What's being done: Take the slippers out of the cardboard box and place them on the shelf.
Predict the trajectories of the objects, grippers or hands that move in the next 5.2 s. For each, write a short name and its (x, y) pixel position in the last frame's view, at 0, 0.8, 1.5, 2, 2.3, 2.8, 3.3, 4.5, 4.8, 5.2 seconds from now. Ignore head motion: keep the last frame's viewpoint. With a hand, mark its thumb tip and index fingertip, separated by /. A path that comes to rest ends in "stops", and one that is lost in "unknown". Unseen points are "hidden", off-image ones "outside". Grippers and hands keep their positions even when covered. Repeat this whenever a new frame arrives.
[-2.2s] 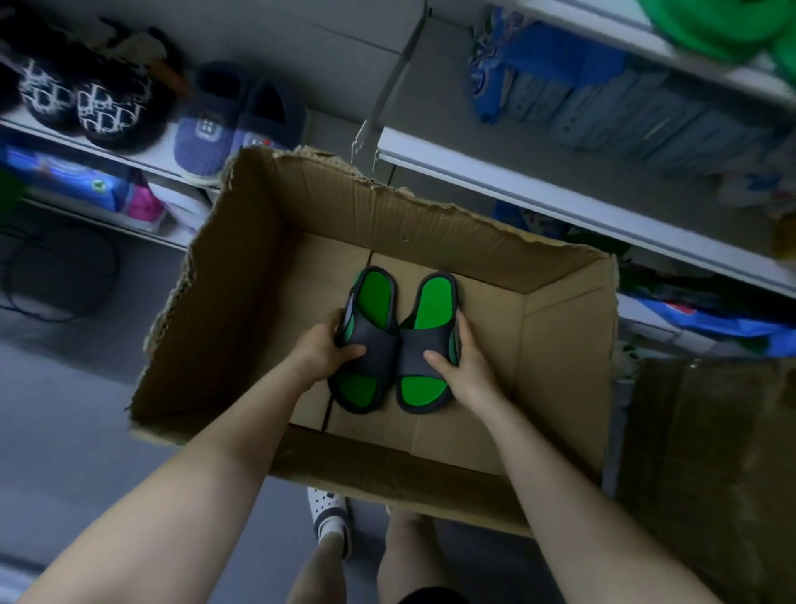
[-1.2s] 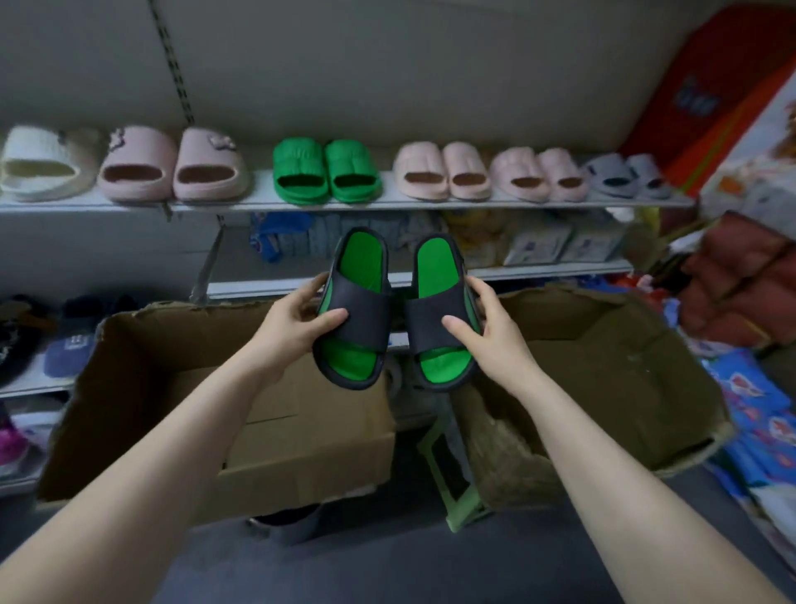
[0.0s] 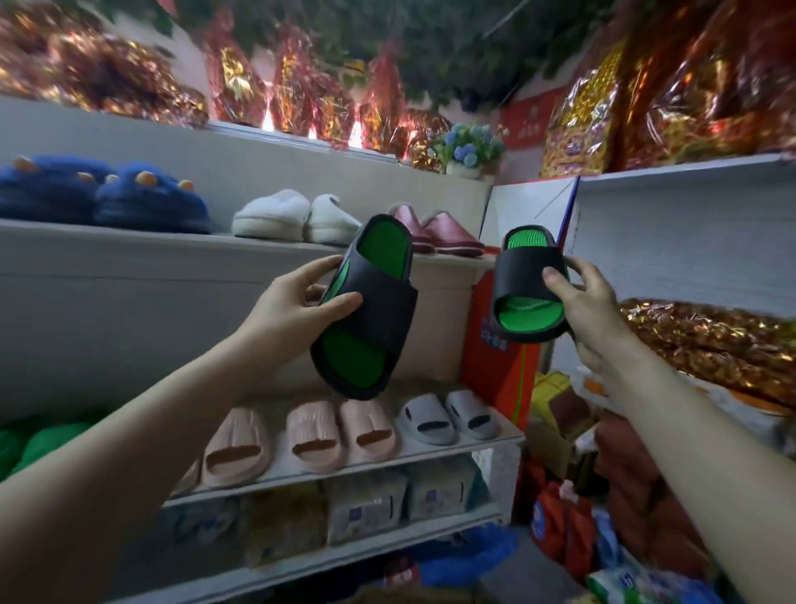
black slide slipper with green insole: (367, 308) (517, 253) (535, 223) (498, 237) (492, 235) (479, 238) stops
black slide slipper with green insole: (530, 284) (546, 245) (547, 239) (547, 235) (533, 237) (512, 238) stops
left hand: (359, 302)/(347, 257) (516, 233)/(491, 222) (489, 245)/(485, 227) (458, 239)/(453, 235) (467, 253)/(458, 238) (481, 252)/(492, 241) (397, 251)/(396, 224) (279, 231)/(275, 194) (235, 236)/(248, 212) (231, 227)/(244, 211)
right hand: (541, 266)/(552, 257) (548, 256)/(557, 252) (544, 245)/(536, 218) (506, 255)/(499, 234) (512, 234)/(503, 227) (517, 251)/(505, 241) (426, 242)/(422, 225) (359, 220)/(355, 195) (268, 217)/(295, 202) (274, 219)/(291, 197)

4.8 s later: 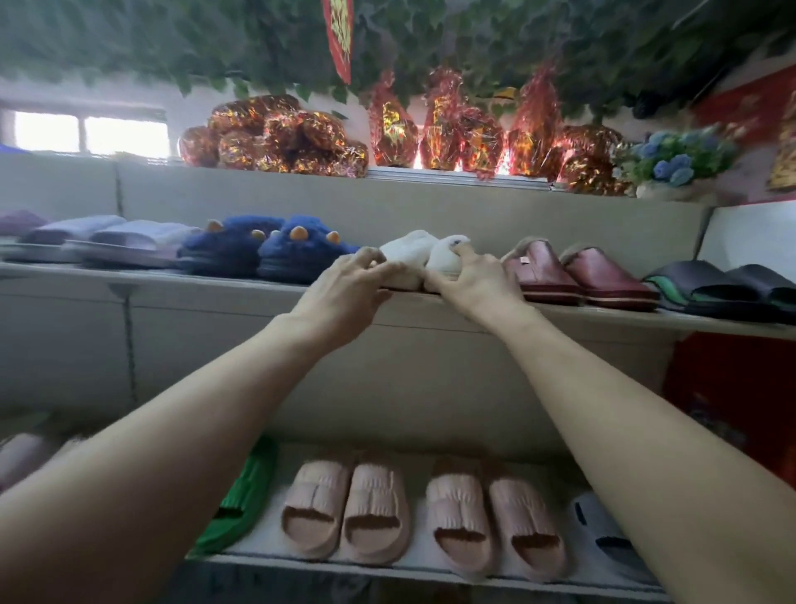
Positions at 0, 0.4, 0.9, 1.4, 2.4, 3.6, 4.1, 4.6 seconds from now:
left hand: (390, 292)/(404, 264) (385, 281)/(400, 262) (290, 261)/(293, 217) (205, 266)/(212, 227) (18, 252)/(22, 213) outside outside outside
right hand: (425, 269)/(453, 249) (430, 270)/(449, 243) (373, 252)/(380, 214) (245, 247)/(271, 236) (105, 246)/(112, 224) outside outside outside

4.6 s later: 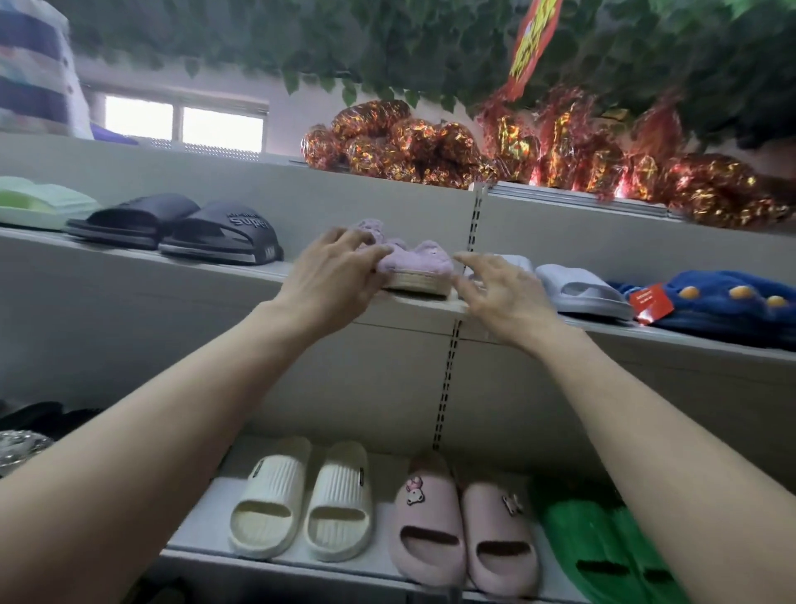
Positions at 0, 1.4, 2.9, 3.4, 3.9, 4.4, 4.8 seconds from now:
left hand: (388, 269)/(386, 252) (494, 301)/(518, 291) (105, 246)/(122, 222) outside outside outside outside
right hand: (454, 274)/(452, 264) (568, 297)/(559, 282) (163, 241)/(174, 237) (63, 214)/(85, 197) outside outside outside

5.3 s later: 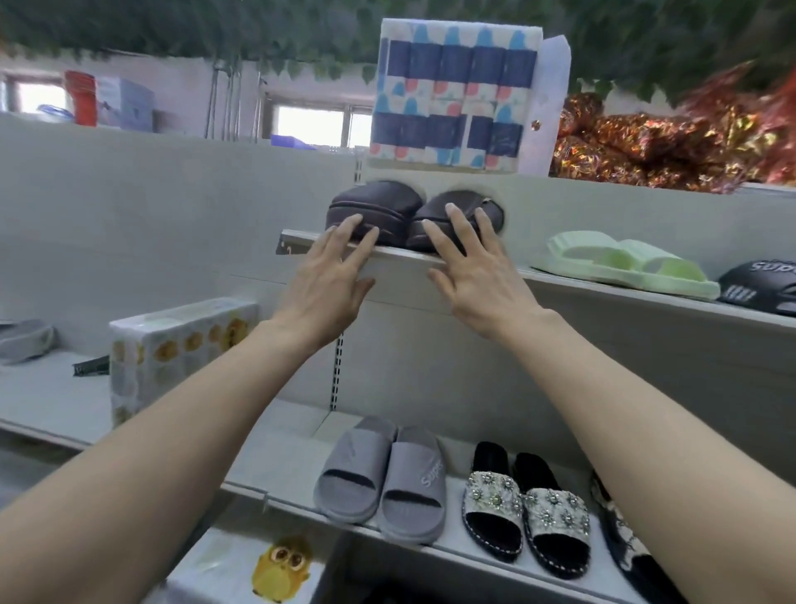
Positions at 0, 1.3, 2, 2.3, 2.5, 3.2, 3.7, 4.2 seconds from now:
left hand: (370, 277)/(371, 224) (403, 534)/(408, 492) (526, 546)/(523, 496) outside/(659, 524) outside/(657, 527) outside outside outside
right hand: (431, 267)/(429, 221) (477, 538)/(481, 501) (586, 550)/(582, 507) (745, 597)/(757, 552) outside/(757, 556) outside outside outside

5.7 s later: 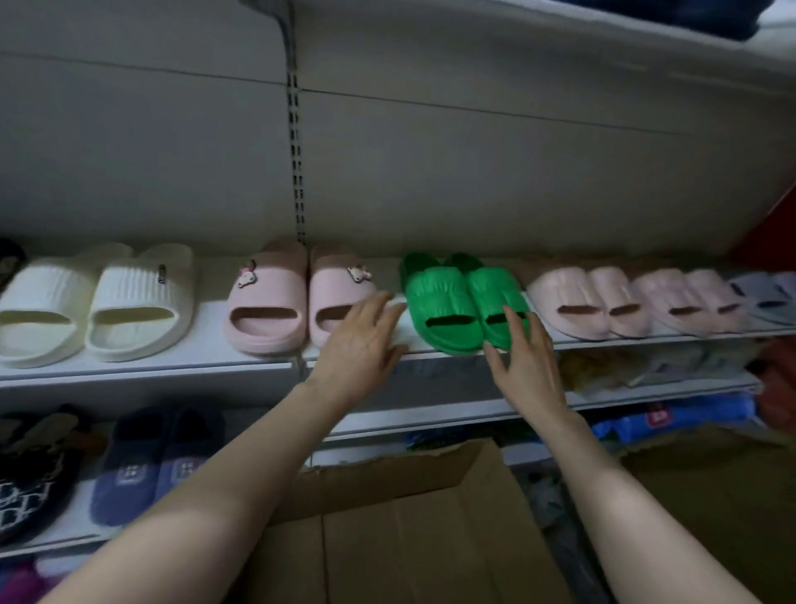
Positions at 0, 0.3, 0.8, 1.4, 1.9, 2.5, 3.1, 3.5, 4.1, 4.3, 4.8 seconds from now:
left hand: (399, 349)/(395, 309) (478, 352)/(459, 300) (470, 338)/(449, 300) (603, 336)/(594, 303) (632, 317)/(618, 289) (678, 328)/(697, 293) (685, 348)/(681, 327) (624, 451)/(605, 425) outside outside outside
right hand: (488, 345)/(510, 306) (494, 337)/(511, 295) (499, 328)/(503, 292) (621, 324)/(635, 283) (671, 304)/(666, 276) (711, 314)/(715, 288) (738, 340)/(729, 316) (688, 437)/(662, 409) outside outside outside

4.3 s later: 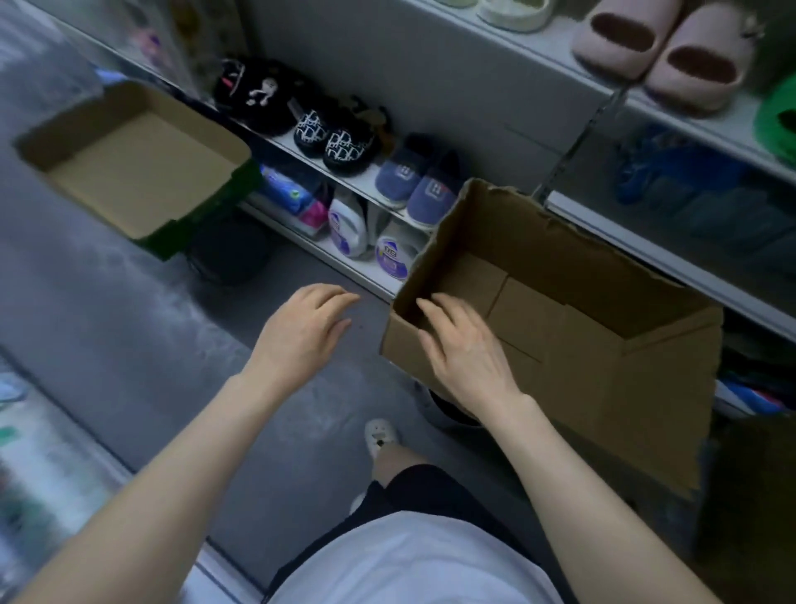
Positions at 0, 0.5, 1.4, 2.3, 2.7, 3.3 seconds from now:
left hand: (343, 322)/(349, 299) (302, 192)/(308, 187) (369, 206)/(384, 188) (320, 173)/(330, 153) (312, 149)/(302, 113) (255, 131)/(256, 110)
right hand: (425, 330)/(427, 303) (345, 214)/(353, 203) (399, 224)/(419, 207) (357, 194)/(368, 174) (324, 158)/(335, 137) (282, 147)/(286, 131)

